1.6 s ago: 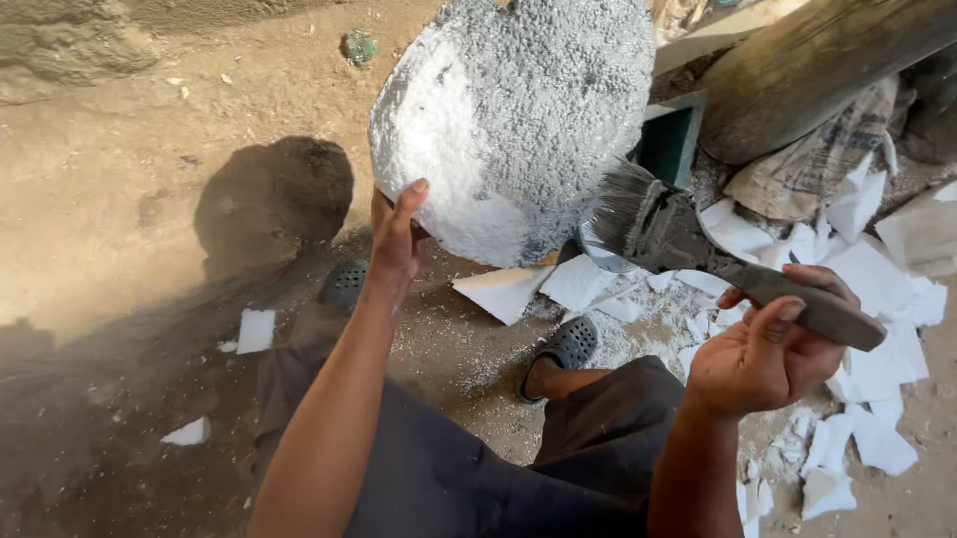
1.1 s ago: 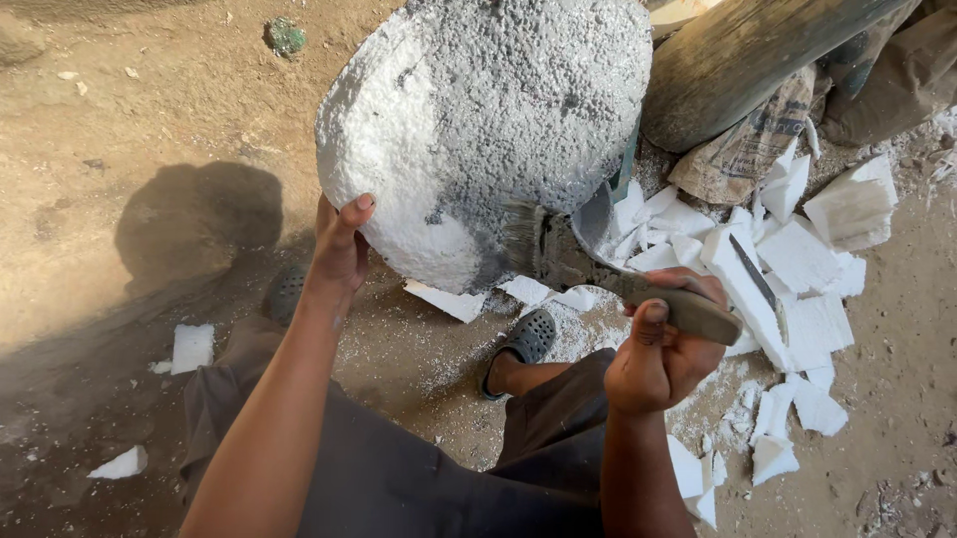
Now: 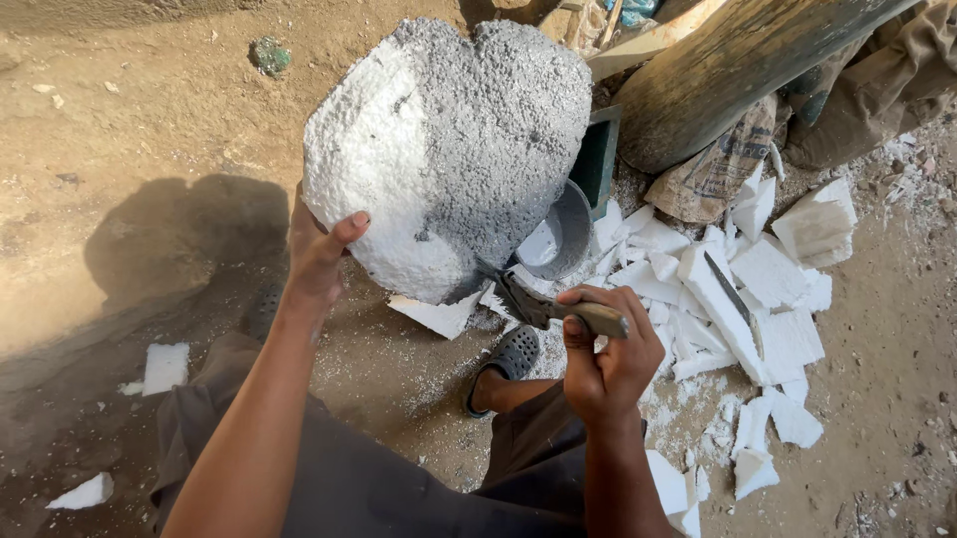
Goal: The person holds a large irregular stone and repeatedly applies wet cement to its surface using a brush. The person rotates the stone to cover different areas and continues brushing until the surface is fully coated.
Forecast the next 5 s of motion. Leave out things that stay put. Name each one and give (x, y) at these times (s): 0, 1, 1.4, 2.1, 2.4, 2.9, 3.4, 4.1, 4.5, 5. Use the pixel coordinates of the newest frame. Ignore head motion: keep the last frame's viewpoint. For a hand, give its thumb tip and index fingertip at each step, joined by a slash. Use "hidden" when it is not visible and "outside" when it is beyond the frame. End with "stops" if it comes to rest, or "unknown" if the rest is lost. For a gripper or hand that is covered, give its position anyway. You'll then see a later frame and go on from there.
large grey and white foam stone: (446, 155) (421, 145) (451, 167) (466, 175) (467, 176) (470, 177) (469, 181) (402, 135) (339, 95) (294, 93)
wide paintbrush with wooden handle: (546, 306) (515, 304) (529, 293) (542, 302) (515, 295) (536, 297) (543, 286) (631, 246) (559, 239) (557, 229)
left hand: (367, 221)/(334, 165) (325, 222)/(305, 171) (343, 233)/(331, 187) (353, 239)/(343, 195) (357, 244)/(345, 193) (373, 243)/(352, 194) (369, 243)/(356, 199) (279, 211)/(303, 189) (231, 188)/(281, 160) (187, 208)/(275, 162)
right hand: (581, 308)/(585, 299) (549, 304)/(552, 298) (559, 303)/(564, 295) (558, 311)/(563, 307) (557, 316)/(559, 307) (560, 307)/(567, 299) (564, 303)/(573, 294) (672, 276)/(665, 263) (573, 227)/(573, 224) (571, 221)/(570, 215)

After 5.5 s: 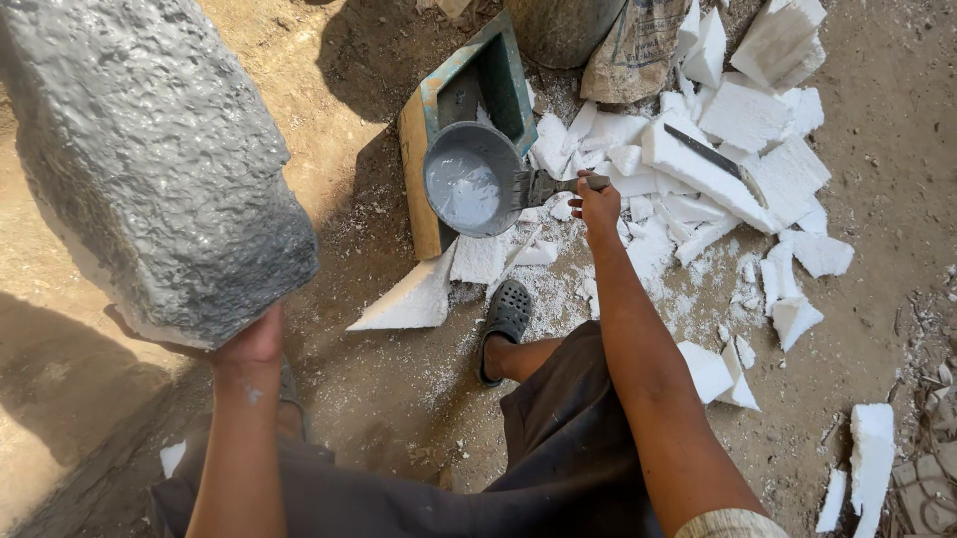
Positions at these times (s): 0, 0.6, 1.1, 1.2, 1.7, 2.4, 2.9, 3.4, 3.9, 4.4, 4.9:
large grey and white foam stone: (162, 167) (212, 134) (400, 184) (426, 198) (442, 214) (432, 219) (436, 218) (436, 216) (432, 219) (427, 221) (431, 241)
wide paintbrush with wooden handle: (556, 185) (602, 148) (555, 168) (539, 179) (504, 218) (483, 243) (486, 245) (498, 244) (499, 249) (498, 241) (560, 220)
left hand: (165, 296)/(212, 240) (151, 282)/(199, 212) (326, 243)/(303, 211) (354, 255)/(331, 214) (371, 271)/(350, 221) (370, 285)/(336, 226) (367, 293)/(333, 226) (368, 295)/(334, 230) (359, 299)/(325, 228) (361, 300)/(320, 226) (360, 323)/(316, 230)
right hand: (578, 172)/(576, 165) (657, 164)/(645, 156) (652, 155)/(633, 141) (623, 167)/(605, 152) (555, 202)/(547, 194) (527, 234)/(526, 230) (529, 245)/(529, 233) (516, 247)/(515, 235) (523, 250)/(522, 241) (530, 241)/(530, 226) (594, 225)/(589, 206)

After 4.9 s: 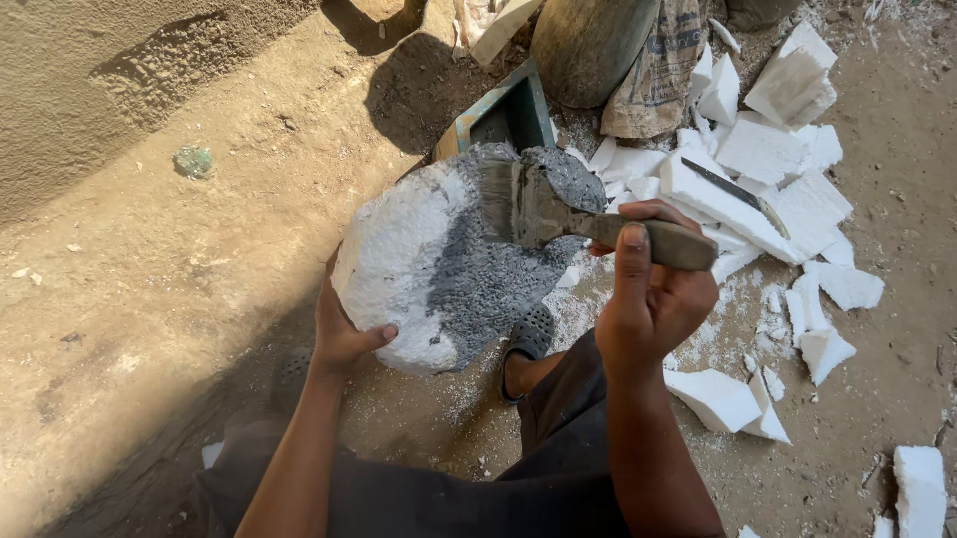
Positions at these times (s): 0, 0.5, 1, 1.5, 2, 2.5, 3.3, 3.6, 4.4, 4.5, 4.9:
large grey and white foam stone: (461, 254) (450, 275) (442, 269) (428, 237) (355, 161) (334, 134) (380, 112) (437, 100) (433, 254) (427, 264) (416, 273)
wide paintbrush with wooden handle: (580, 223) (601, 223) (591, 234) (606, 191) (546, 212) (456, 301) (439, 306) (477, 296) (545, 322) (543, 328) (543, 330)
left hand: (393, 326)/(357, 243) (395, 341)/(356, 246) (393, 338)/(349, 242) (353, 314)/(325, 252) (268, 284)/(292, 252) (298, 280)/(313, 249) (384, 292)/(328, 239) (308, 301)/(297, 229) (325, 272)/(293, 228) (336, 280)/(303, 242) (324, 285)/(304, 262)
right hand: (611, 225)/(607, 211) (620, 226)/(620, 212) (600, 234)/(601, 224) (653, 217)/(659, 199) (561, 209)/(556, 211) (435, 280)/(455, 237) (465, 253)/(469, 236) (525, 238)/(501, 246) (540, 280)/(526, 250) (537, 283)/(531, 255) (530, 289)/(517, 255)

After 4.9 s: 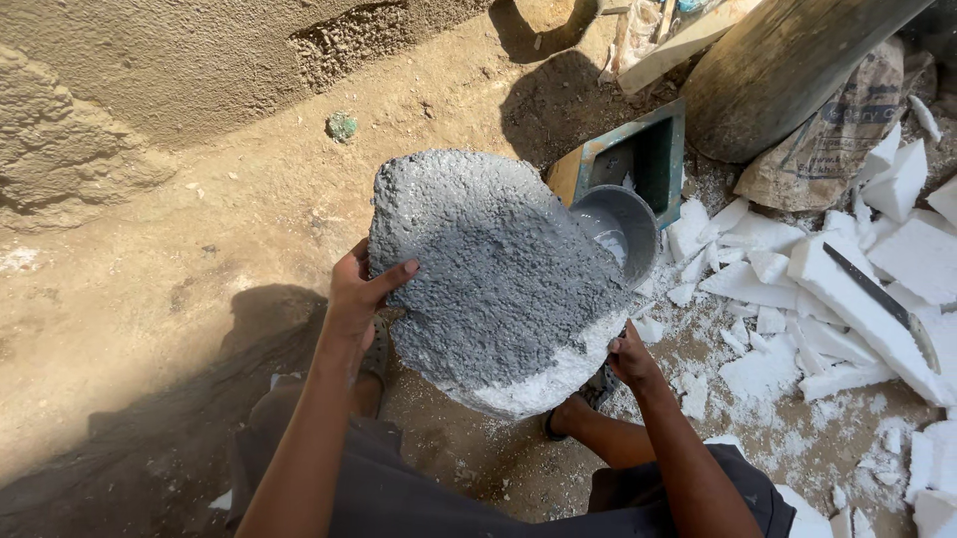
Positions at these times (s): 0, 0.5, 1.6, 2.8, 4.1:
large grey and white foam stone: (496, 281) (490, 281) (391, 187) (430, 203) (388, 182)
wide paintbrush with wooden handle: (604, 377) (604, 369) (659, 261) (611, 268) (656, 255)
left hand: (412, 268)/(402, 241) (401, 266)/(396, 248) (303, 210)/(317, 214) (346, 219)/(342, 231) (306, 212)/(323, 213)
right hand: (604, 331)/(601, 293) (593, 337)/(609, 297) (693, 245)/(687, 231) (631, 264)/(622, 270) (672, 237)/(672, 251)

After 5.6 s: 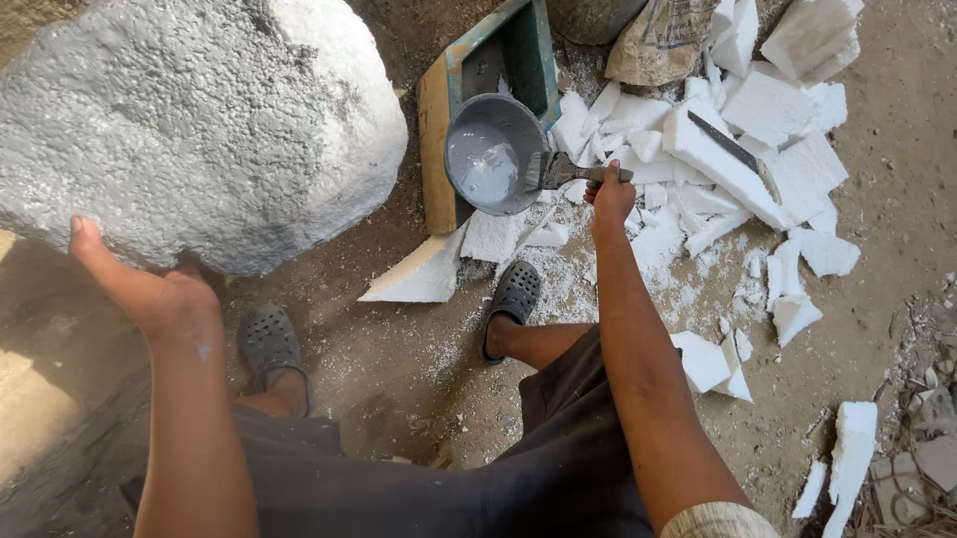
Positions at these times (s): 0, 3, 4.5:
large grey and white foam stone: (197, 131) (294, 102) (273, 144)
wide paintbrush with wooden handle: (574, 172) (544, 46) (502, 113)
left hand: (72, 232)/(95, 200) (181, 165)/(201, 169) (166, 200)/(178, 190)
right hand: (618, 148)/(597, 167) (617, 44)/(593, 60) (566, 100)/(536, 107)

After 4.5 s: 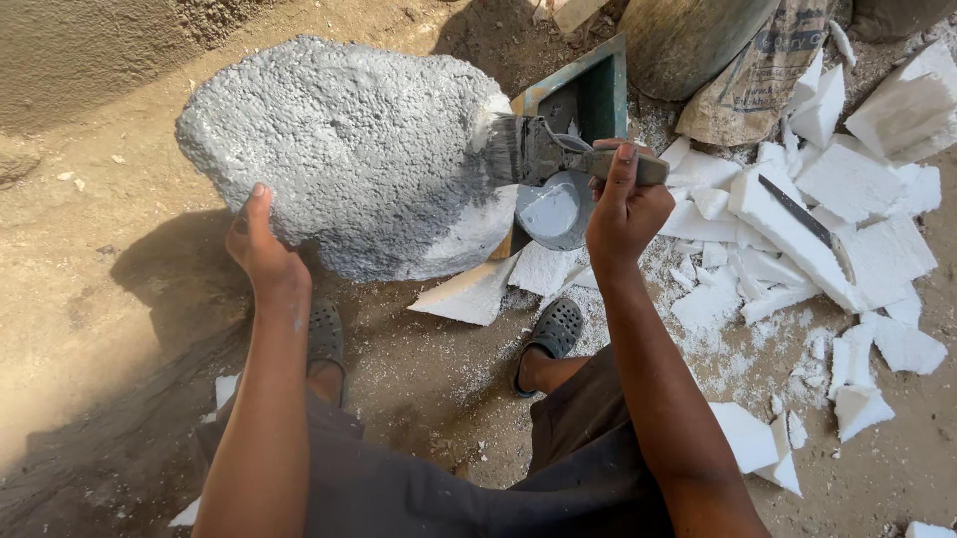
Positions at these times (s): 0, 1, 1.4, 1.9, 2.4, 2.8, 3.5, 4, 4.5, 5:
large grey and white foam stone: (356, 158) (362, 170) (353, 172) (338, 180) (324, 183) (311, 187) (309, 190) stops
wide paintbrush with wooden handle: (565, 155) (562, 188) (564, 184) (595, 189) (618, 175) (590, 186) (576, 184) (576, 194) (577, 194) (596, 186)
left hand: (260, 194)/(271, 187) (273, 192)/(264, 206) (268, 200)/(243, 208) (237, 207)/(227, 199) (212, 211)/(220, 189) (199, 218)/(207, 187) (200, 222)/(210, 182) (199, 221)/(207, 187) (189, 216)/(205, 188) (185, 215)/(195, 186)
right hand: (629, 151)/(599, 153) (589, 172)/(574, 179) (599, 170)/(585, 175) (638, 167)/(615, 171) (684, 161)/(641, 166) (642, 170)/(617, 183) (619, 161)/(602, 171) (621, 173)/(603, 184) (625, 175)/(600, 184) (642, 166)/(611, 178)

